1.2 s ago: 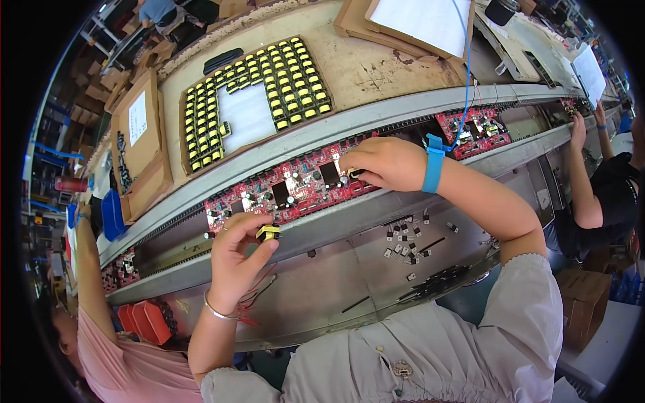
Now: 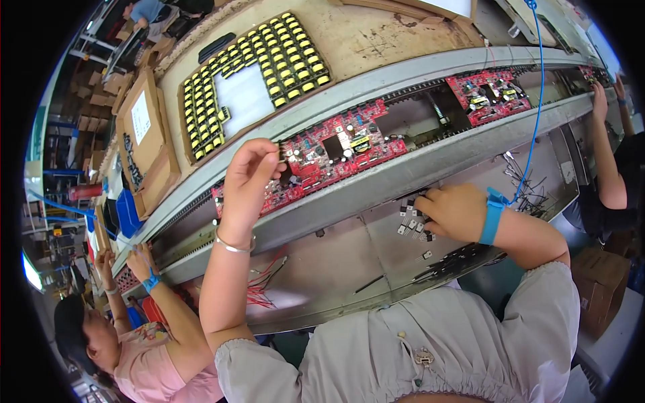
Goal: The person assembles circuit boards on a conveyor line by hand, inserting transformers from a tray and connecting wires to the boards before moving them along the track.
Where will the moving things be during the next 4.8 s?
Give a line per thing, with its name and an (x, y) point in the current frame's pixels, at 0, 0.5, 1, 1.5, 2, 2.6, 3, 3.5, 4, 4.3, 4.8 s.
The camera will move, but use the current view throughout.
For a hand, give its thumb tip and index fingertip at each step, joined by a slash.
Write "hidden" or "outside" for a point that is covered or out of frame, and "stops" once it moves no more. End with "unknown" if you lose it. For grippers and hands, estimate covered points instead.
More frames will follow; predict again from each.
yellow and black transformer: (279, 153) (311, 166) (311, 168) (310, 169) (311, 170) (312, 176) stops
short black sleeved wire: (369, 284) (369, 284) (369, 284) (369, 284) (369, 284) (369, 284) (376, 277) (374, 280) (270, 236) (264, 202) hidden
short black sleeved wire: hidden hidden hidden hidden hidden (446, 221) (445, 221) (383, 139) (378, 149) (374, 155) (369, 164)
left hand: (271, 157)/(274, 143) (302, 173)/(311, 157) (303, 177)/(316, 159) (302, 176)/(314, 159) (306, 174)/(316, 157) (314, 205)/(327, 173) (364, 286)/(361, 279) (361, 286)/(362, 280) (273, 243)/(267, 231) (262, 207)/(257, 194) (266, 197)/(268, 186)
right hand: (432, 230)/(425, 208) (436, 230)/(426, 206) (436, 231)/(428, 208) (438, 228)/(429, 206) (439, 228)/(428, 205) (456, 216)/(455, 210) (450, 223)/(447, 215) (371, 149)/(365, 144) (360, 167)/(342, 159) (378, 172)/(349, 150) (422, 256)/(408, 254)

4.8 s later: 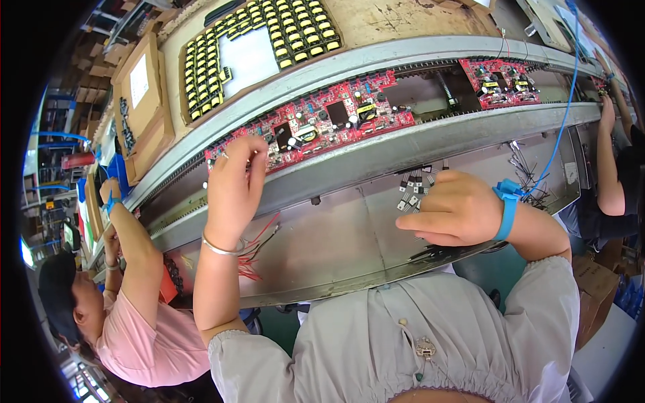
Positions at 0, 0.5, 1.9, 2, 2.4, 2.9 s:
left hand: (259, 156)/(263, 142) (270, 164)/(283, 153) (229, 311)/(223, 305) (237, 319)/(232, 315) (251, 339)/(247, 337) (245, 337)/(241, 335)
right hand: (422, 230)/(408, 226) (429, 222)/(420, 216) (368, 278)/(359, 281) (325, 290)/(316, 291) (218, 303)/(212, 298) (226, 294)/(223, 290)

